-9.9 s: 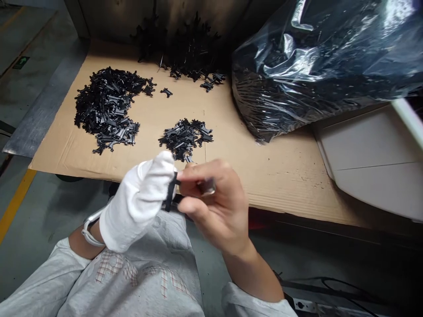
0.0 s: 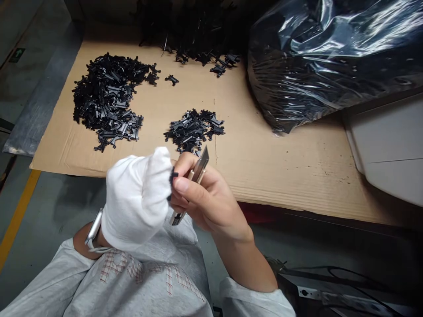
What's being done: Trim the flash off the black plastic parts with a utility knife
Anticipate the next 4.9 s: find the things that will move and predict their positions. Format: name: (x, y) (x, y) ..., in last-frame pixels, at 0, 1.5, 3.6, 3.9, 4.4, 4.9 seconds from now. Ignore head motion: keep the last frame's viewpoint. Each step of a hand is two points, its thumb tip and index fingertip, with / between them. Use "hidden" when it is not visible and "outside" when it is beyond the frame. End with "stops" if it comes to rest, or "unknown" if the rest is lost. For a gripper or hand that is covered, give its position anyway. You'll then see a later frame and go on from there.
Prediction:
metal utility knife: (194, 179) (158, 141) (183, 186) (200, 169) (209, 157) (153, 123)
black plastic part: hidden (136, 142) hidden (157, 183) (168, 162) hidden
right hand: (171, 183)/(175, 186) (146, 150)/(144, 148) (156, 206)/(145, 155) (169, 169)/(149, 162) (178, 148)/(184, 158) (147, 128)/(150, 125)

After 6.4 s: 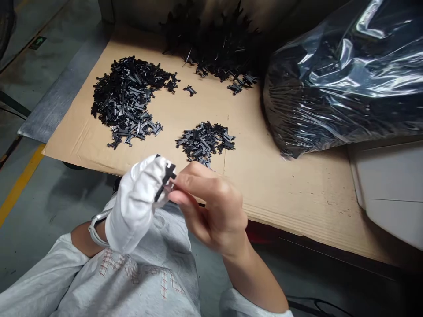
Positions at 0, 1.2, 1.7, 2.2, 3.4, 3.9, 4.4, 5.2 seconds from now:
metal utility knife: (173, 188) (178, 196) (178, 197) (178, 201) (214, 188) (191, 191) (194, 193) (218, 184)
black plastic part: (165, 181) hidden (173, 191) (174, 194) (172, 180) (171, 185) (170, 185) (182, 174)
right hand: (164, 192)/(163, 191) (169, 197)/(165, 195) (174, 199)/(166, 192) (173, 200)/(165, 194) (210, 194)/(177, 153) (178, 193)/(168, 172) (182, 196)/(178, 169) (172, 186)/(180, 162)

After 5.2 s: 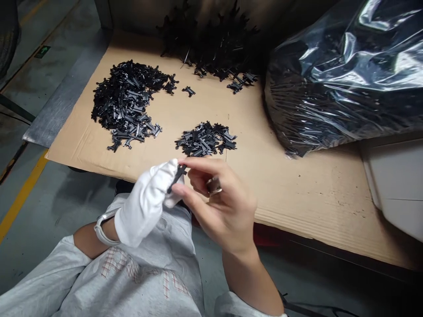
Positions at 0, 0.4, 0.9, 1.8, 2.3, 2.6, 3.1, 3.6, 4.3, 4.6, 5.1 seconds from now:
metal utility knife: (213, 185) (223, 144) (175, 145) (195, 154) (191, 165) (192, 169) (192, 177) (200, 178) (199, 182) (202, 180) (195, 181)
black plastic part: hidden hidden hidden (160, 149) (179, 158) (182, 169) (181, 177) (186, 180) (191, 182) (192, 179) (186, 180)
right hand: (168, 188)/(175, 164) (196, 143)/(194, 145) (155, 137)/(159, 133) (172, 160)/(174, 137) (192, 167)/(177, 137) (188, 175)/(174, 152) (186, 180)/(172, 160) (187, 191)/(175, 160) (183, 183)/(169, 174) (197, 193)/(179, 158) (187, 191)/(170, 164)

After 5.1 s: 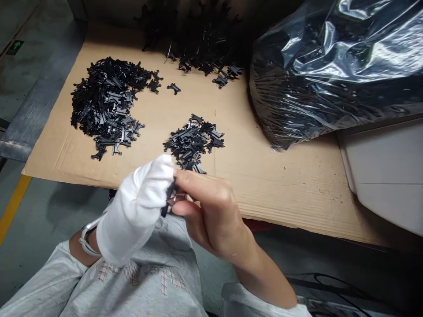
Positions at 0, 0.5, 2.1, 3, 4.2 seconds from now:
metal utility knife: (177, 199) (180, 201) (211, 175) (147, 147) (175, 186)
black plastic part: (169, 197) (172, 197) (164, 181) hidden hidden
left hand: (173, 148)/(165, 188) (174, 149)/(168, 190) (172, 147)/(159, 187) (77, 149)/(78, 159) (148, 153)/(141, 189)
right hand: (169, 212)/(150, 180) (180, 218)/(155, 175) (169, 173)/(176, 173) (147, 147)/(145, 143) (158, 189)/(148, 159)

